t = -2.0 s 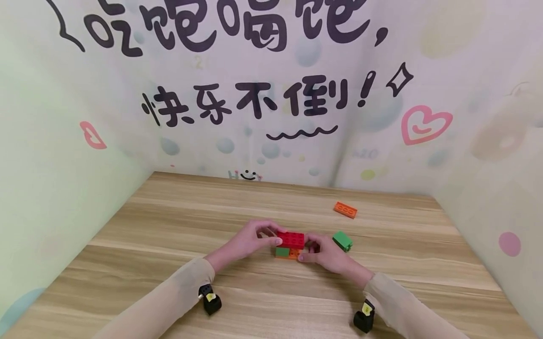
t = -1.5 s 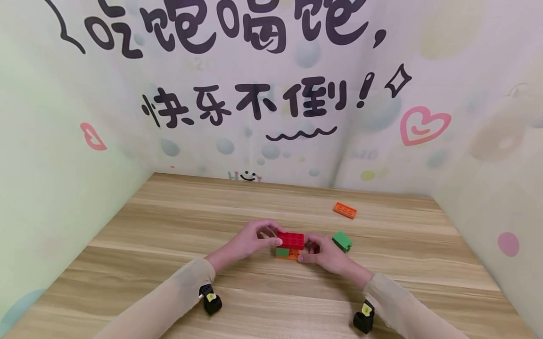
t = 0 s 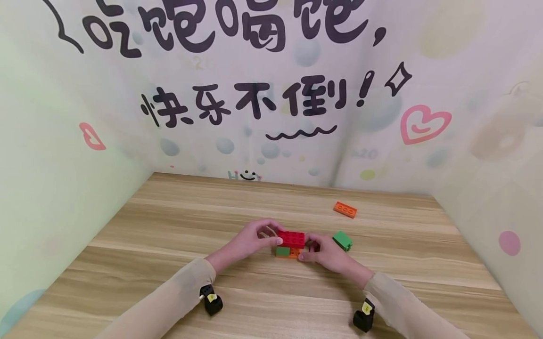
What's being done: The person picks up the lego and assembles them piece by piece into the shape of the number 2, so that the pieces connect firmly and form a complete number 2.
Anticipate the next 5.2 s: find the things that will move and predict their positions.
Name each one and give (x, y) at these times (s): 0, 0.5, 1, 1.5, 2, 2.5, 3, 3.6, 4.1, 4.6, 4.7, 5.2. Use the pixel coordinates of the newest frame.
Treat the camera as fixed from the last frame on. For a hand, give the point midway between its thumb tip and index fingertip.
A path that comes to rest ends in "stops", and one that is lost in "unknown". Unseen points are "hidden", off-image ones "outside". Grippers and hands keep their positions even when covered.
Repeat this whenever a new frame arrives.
right hand: (298, 251) (298, 251) (298, 251) (297, 251) (298, 251) (301, 245) (308, 232) (321, 224) (333, 226) (340, 230) (342, 231) (345, 235)

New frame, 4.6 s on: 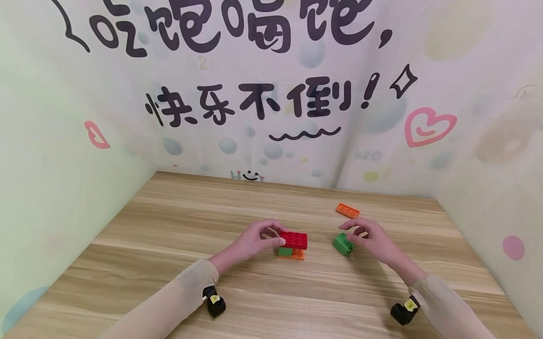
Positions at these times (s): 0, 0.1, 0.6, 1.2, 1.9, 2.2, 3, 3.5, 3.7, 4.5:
tall green square lego brick: (344, 245) (344, 245) (343, 245) (342, 246) (339, 248) (339, 248) (336, 249) (336, 249) (336, 249) (333, 245)
right hand: (343, 232) (344, 233) (347, 237) (344, 242) (340, 245) (338, 246) (337, 247) (331, 250) (329, 251) (330, 245)

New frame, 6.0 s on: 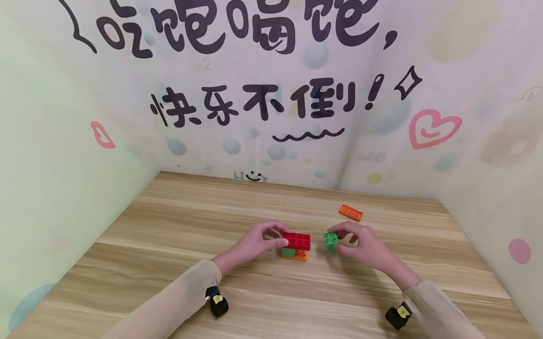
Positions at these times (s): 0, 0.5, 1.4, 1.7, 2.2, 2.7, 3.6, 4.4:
tall green square lego brick: (331, 242) (328, 237) (317, 226) (315, 224) (311, 225) (309, 226) (305, 231) (306, 234)
right hand: (330, 239) (327, 234) (316, 222) (314, 221) (310, 222) (308, 223) (305, 228) (306, 229)

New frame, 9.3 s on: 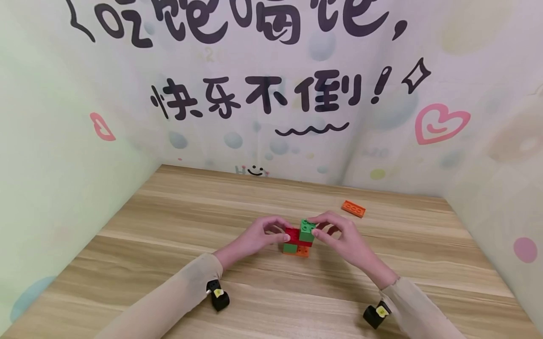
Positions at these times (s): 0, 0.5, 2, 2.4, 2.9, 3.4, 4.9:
right hand: (308, 228) (307, 227) (307, 226) (307, 226) (307, 226) (308, 226) (313, 218)

